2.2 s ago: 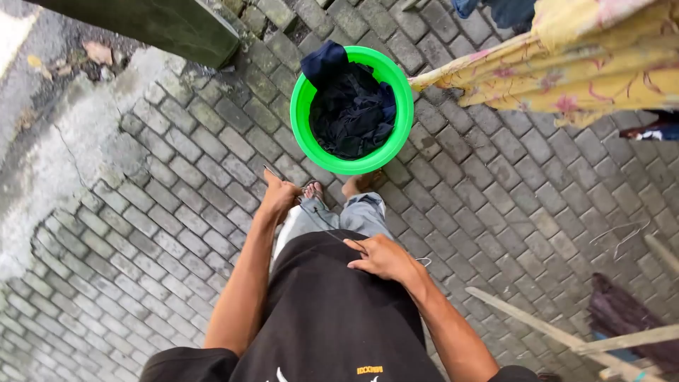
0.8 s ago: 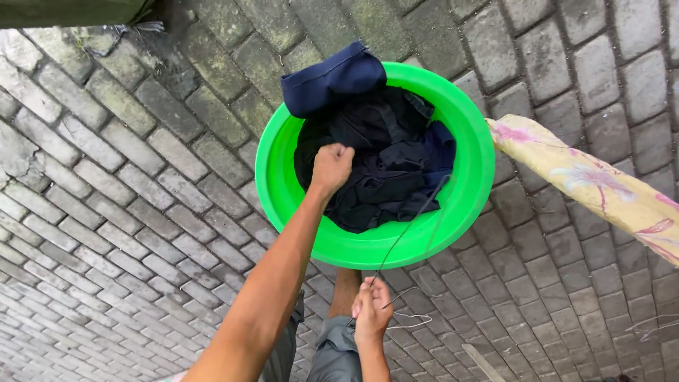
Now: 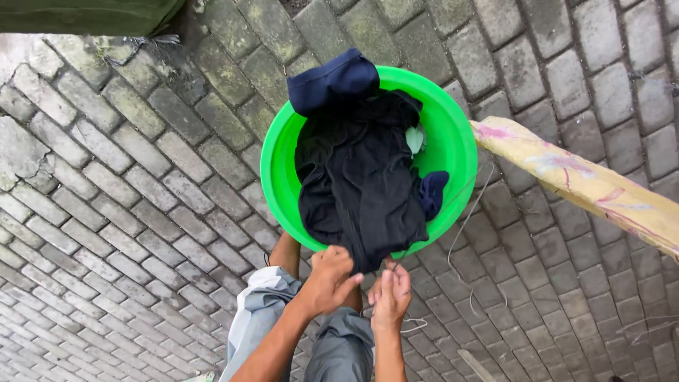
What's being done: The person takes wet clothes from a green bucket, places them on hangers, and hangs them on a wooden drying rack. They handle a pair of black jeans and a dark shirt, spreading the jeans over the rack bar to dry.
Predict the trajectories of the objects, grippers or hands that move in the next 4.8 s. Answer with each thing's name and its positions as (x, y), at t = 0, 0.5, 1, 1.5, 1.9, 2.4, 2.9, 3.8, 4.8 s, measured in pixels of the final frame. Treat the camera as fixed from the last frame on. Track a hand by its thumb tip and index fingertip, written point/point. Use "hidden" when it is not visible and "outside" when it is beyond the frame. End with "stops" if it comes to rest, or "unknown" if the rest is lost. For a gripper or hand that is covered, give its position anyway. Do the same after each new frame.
black jeans: (361, 191) (348, 213) (343, 237) (374, 292) (395, 291) (349, 312) (364, 366) outside outside
thin wire hanger: (443, 225) (414, 304) (463, 328) (524, 369) outside (501, 371) outside outside hidden
left hand: (361, 277)/(341, 282) (310, 260)/(316, 236) (303, 328)/(314, 291) (303, 362)/(311, 318) outside/(373, 313) outside outside unknown
right hand: (389, 272)/(386, 263) (351, 310)/(363, 302) (401, 324)/(394, 320) (401, 353)/(418, 347) (361, 381)/(385, 358) (394, 381)/(425, 360) outside outside outside

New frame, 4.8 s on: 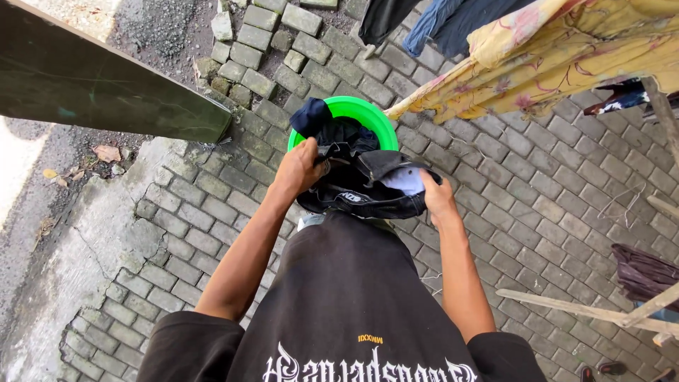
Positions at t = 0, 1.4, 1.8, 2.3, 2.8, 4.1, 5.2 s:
black jeans: (363, 183) (348, 164) (351, 157) (353, 154) (353, 152) (358, 162) (358, 163)
thin wire hanger: hidden (346, 197) (327, 186) (325, 196) (337, 196) (365, 179) (348, 190)
left hand: (322, 166)/(314, 155) (360, 173)/(359, 168) (360, 166)/(357, 151) (369, 168)/(370, 162) (369, 175)/(372, 167) (371, 182)/(374, 170) (372, 181)/(371, 180)
right hand: (418, 171)/(416, 179) (359, 176)/(362, 161) (371, 169)/(371, 166) (372, 170)/(371, 171) (371, 174)/(375, 174) stops

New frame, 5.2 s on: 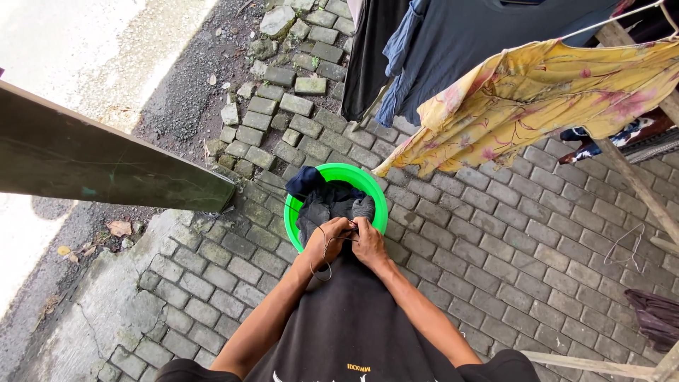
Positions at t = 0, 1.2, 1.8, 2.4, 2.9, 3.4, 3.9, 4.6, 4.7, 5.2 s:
black jeans: (337, 215) (335, 219) (340, 221) (344, 213) (349, 220) (347, 212) (345, 209) (341, 196) stops
thin wire hanger: (331, 242) (345, 247) (354, 195) (371, 202) (399, 195) (368, 209) (388, 183) (354, 211) (354, 213) (346, 216)
left hand: (350, 231)/(350, 230) (344, 239)/(347, 232) (333, 216)/(339, 202) (311, 205)/(309, 196) (295, 232)/(294, 223) (307, 234)/(304, 219) (304, 208)/(302, 208) (315, 201)/(312, 202) (313, 203)/(312, 198) (311, 198)/(314, 191)
right hand: (352, 229)/(353, 223) (349, 239)/(349, 228) (354, 218)/(363, 214) (377, 216)/(380, 207) (399, 209)/(400, 200) (400, 227)/(389, 214) (391, 218)/(395, 207) (380, 226)/(376, 222) (381, 233)/(378, 229) (372, 240)/(370, 240)

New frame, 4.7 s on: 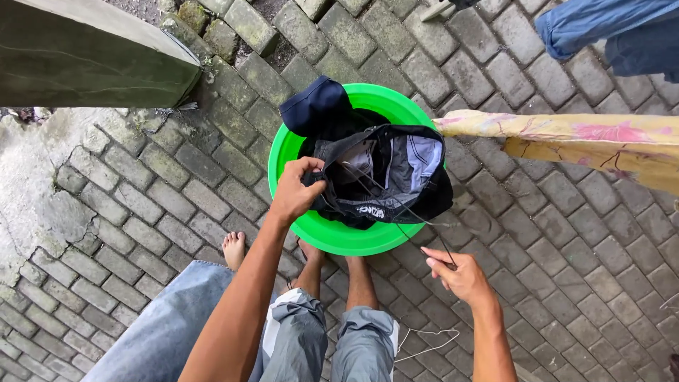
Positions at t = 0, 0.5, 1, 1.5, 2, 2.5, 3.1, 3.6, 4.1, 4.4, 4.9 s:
black jeans: (380, 175) (379, 171) (377, 168) (382, 167) (363, 169) (360, 173) (368, 198) (360, 224) (355, 209) (353, 203) (348, 218)
thin wire hanger: (393, 204) (379, 214) (361, 213) (364, 211) (354, 218) (355, 222) (360, 225) (360, 295) (356, 275) (386, 257) (398, 179)
left hand: (324, 179)/(325, 166) (322, 164)/(331, 150) (331, 150)/(329, 151) (332, 176)/(331, 164) (309, 197)/(303, 196) (304, 200)/(292, 200) (293, 233)/(269, 241) (291, 270)/(277, 280) (286, 251)/(293, 228) (311, 258)/(297, 231) (319, 301)/(310, 287)
right hand: (432, 263)/(426, 251) (411, 268)/(405, 260) (375, 273)/(371, 266) (379, 258)/(373, 250) (401, 193)/(406, 166) (396, 183)/(405, 182) (439, 203)/(441, 209) (425, 289)/(420, 252) (398, 302)/(404, 302) (418, 285)/(426, 281) (376, 231)/(397, 240)

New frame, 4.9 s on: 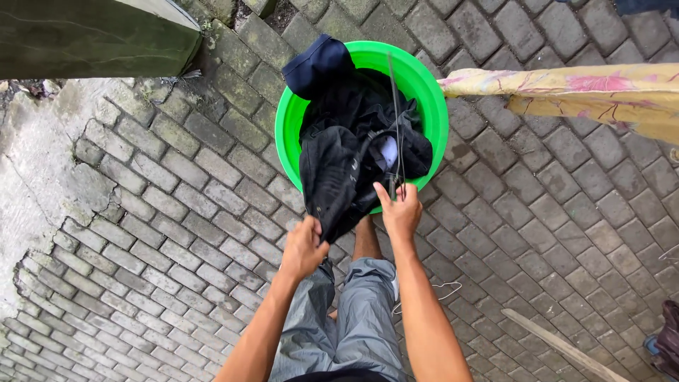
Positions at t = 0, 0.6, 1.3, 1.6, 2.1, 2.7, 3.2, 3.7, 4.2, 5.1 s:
black jeans: (350, 172) (357, 216) outside outside outside outside outside outside outside outside
thin wire hanger: (397, 133) (492, 192) outside hidden outside outside outside outside outside hidden
left hand: (327, 246)/(318, 234) (275, 289)/(271, 277) unknown
right hand: (377, 182)/(397, 191) (440, 244)/(446, 239) outside outside outside outside outside outside outside unknown

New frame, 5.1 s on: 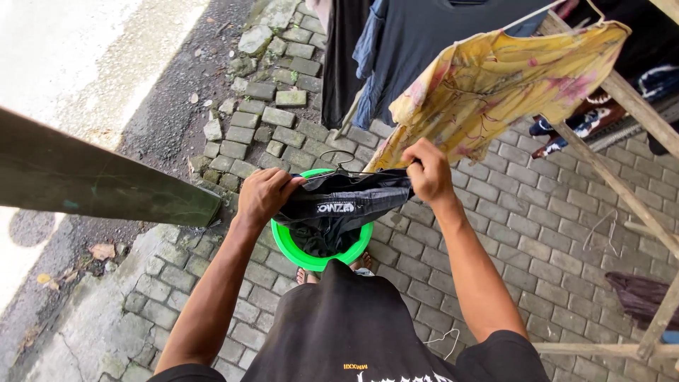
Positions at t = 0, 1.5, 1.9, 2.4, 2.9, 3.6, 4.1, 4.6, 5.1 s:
black jeans: (342, 207) (340, 176) (328, 177) (334, 177) (329, 188) (328, 210) (321, 219) (312, 224) (306, 230)
thin wire hanger: (345, 172) (358, 124) (328, 123) (334, 119) (336, 123) (331, 163) (325, 179) (350, 203) (427, 158)
left hand: (302, 180)/(286, 186) (270, 138)/(245, 135) (242, 144)/(219, 142) (252, 142)/(232, 141) (237, 137)/(217, 135) (253, 179)/(241, 176) (263, 201)/(251, 197) (285, 218)/(277, 219) (273, 238)/(268, 238)
right hand: (413, 164)/(404, 162) (459, 142)/(462, 115) (445, 132)/(453, 113) (459, 129)/(461, 110) (416, 173)/(441, 140) (405, 185)/(420, 172) (397, 198)/(408, 189) (343, 196)/(344, 200) (458, 164)/(450, 171)

